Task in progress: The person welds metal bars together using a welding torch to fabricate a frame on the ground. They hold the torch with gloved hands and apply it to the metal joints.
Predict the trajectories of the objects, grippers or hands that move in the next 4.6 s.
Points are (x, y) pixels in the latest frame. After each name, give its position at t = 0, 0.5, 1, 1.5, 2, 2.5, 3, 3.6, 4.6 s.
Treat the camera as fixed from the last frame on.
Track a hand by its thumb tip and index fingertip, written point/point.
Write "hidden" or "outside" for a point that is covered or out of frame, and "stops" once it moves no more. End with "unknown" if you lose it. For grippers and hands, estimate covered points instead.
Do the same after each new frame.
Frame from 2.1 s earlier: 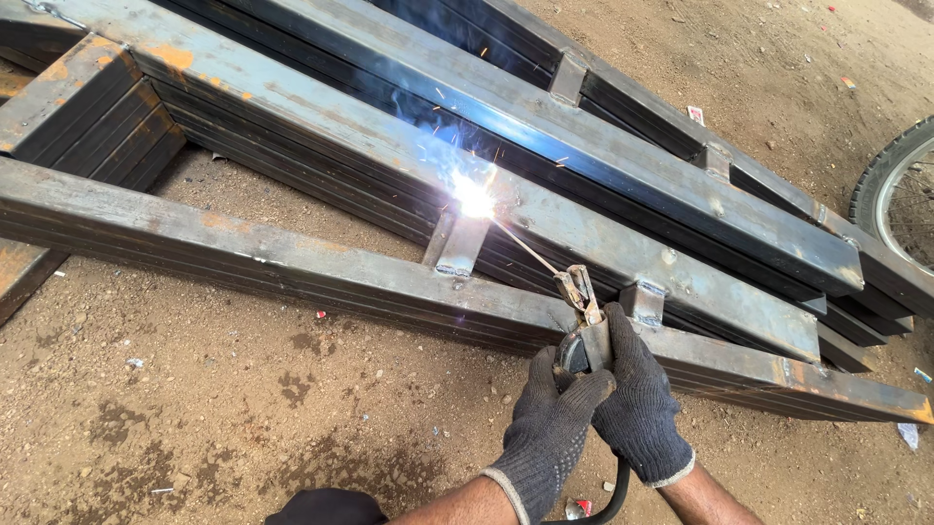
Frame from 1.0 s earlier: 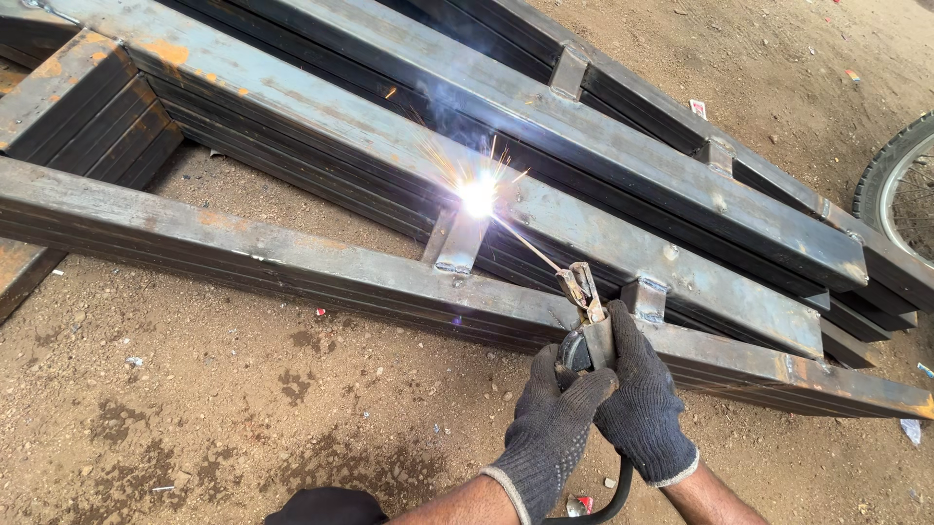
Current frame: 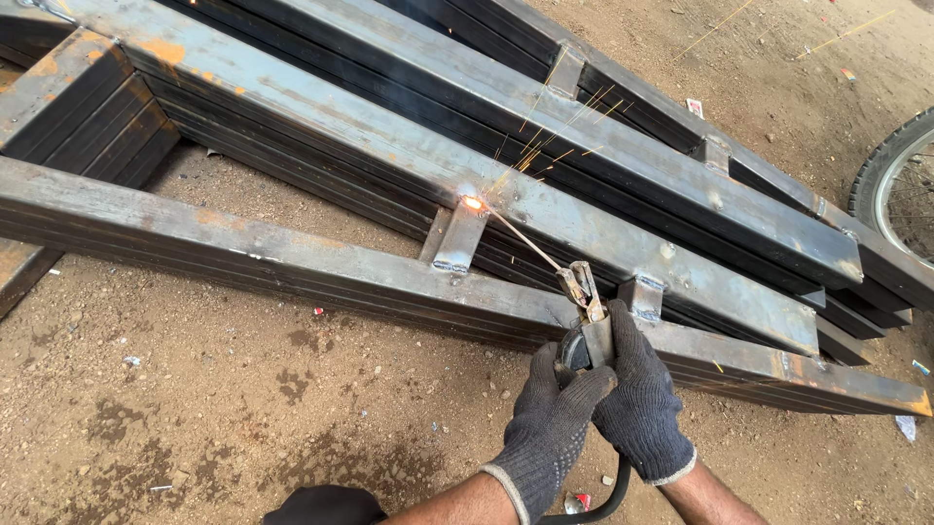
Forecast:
grey welding torch (electrode holder with rod and cable): (593, 332) (592, 331) (593, 331) (594, 330) (625, 302) (617, 304) stops
left hand: (610, 376)/(555, 355) (609, 373)/(550, 355) (610, 376)/(564, 354) (613, 375)/(576, 360) (630, 369)/(602, 332) (623, 365)/(608, 345) stops
right hand: (560, 379)/(617, 310) (561, 377)/(615, 306) (562, 378)/(616, 308) (572, 377)/(620, 306) (579, 344)/(651, 271) (574, 344)/(642, 268) (573, 344)/(641, 270) (569, 343)/(640, 268) (565, 346)/(632, 272)

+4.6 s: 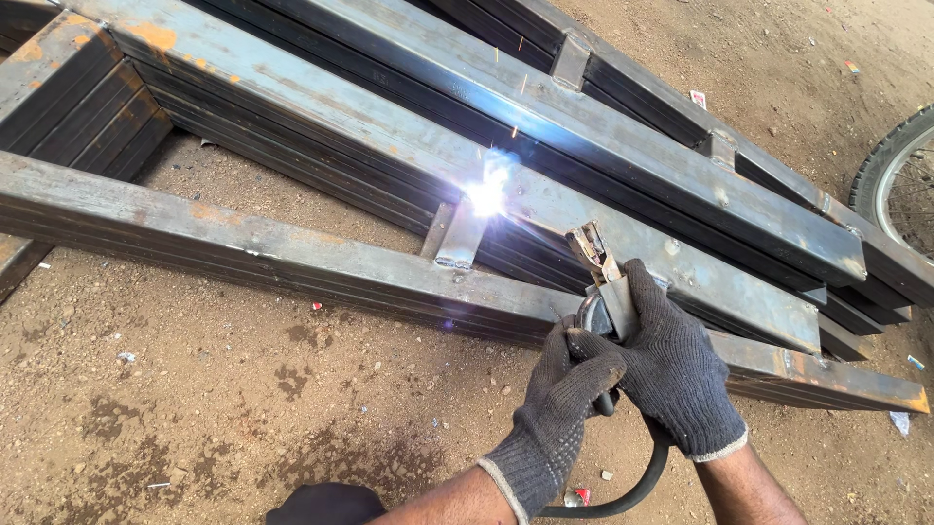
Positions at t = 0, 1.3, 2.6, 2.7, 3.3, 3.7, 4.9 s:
left hand: (617, 362)/(603, 345) (612, 360)/(596, 339) (612, 356)/(598, 342) (611, 356)/(598, 345) (610, 356)/(593, 340) (612, 358)/(587, 335) (610, 355)/(587, 335)

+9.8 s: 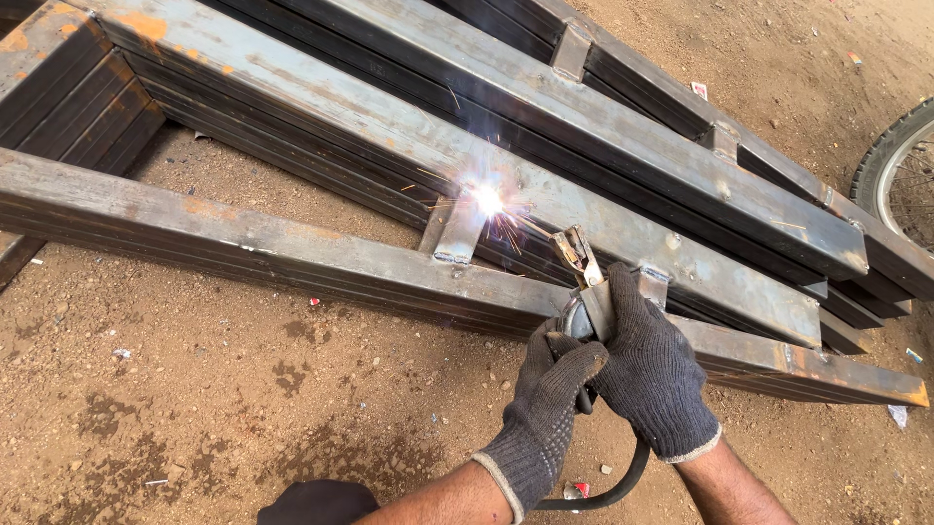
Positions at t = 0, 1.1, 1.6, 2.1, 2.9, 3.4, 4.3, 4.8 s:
grey welding torch (electrode holder with rod and cable): (594, 303) (593, 301) (606, 306) (571, 323) (534, 158) (556, 25) (498, 45) (369, 30)
left hand: (602, 351)/(580, 334) (600, 346)/(575, 329) (609, 350)/(582, 330) (549, 330)/(554, 325) (525, 151)/(531, 171) (538, 13)/(553, 28) (417, 84)/(460, 94) (341, 207)/(326, 207)
right hand: (564, 347)/(615, 269) (557, 345)/(617, 266) (567, 343)/(630, 272) (540, 380)/(605, 297) (492, 267)/(541, 234) (499, 125)/(558, 97) (462, 125)/(541, 50) (331, 77)/(394, 45)

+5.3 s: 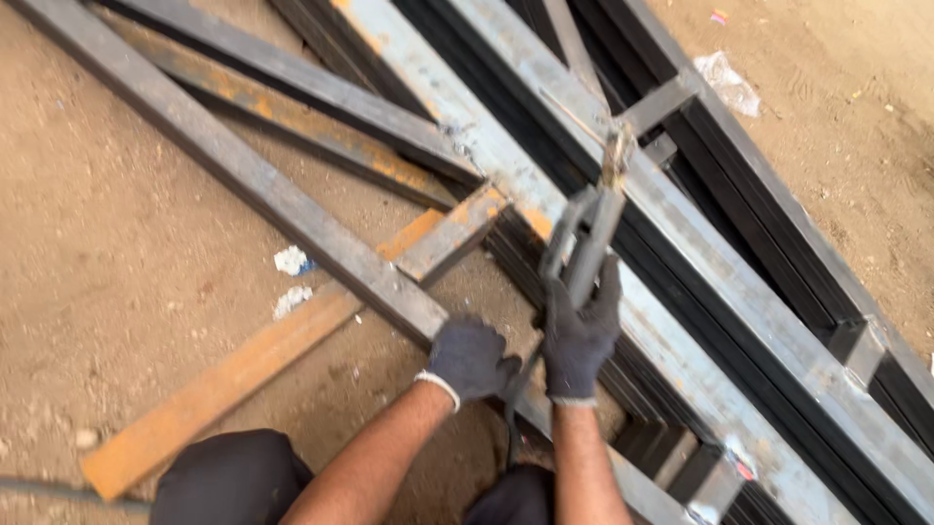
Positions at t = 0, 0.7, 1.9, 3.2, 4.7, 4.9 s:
grey welding torch (electrode holder with rod and cable): (591, 233) (516, 216) (465, 198) stops
left hand: (515, 364)/(485, 364) (473, 277)/(487, 242) (436, 255)/(462, 245) (432, 246)/(463, 235) stops
right hand: (554, 280)/(615, 254) (522, 277)/(553, 226) (465, 257)/(500, 207) stops

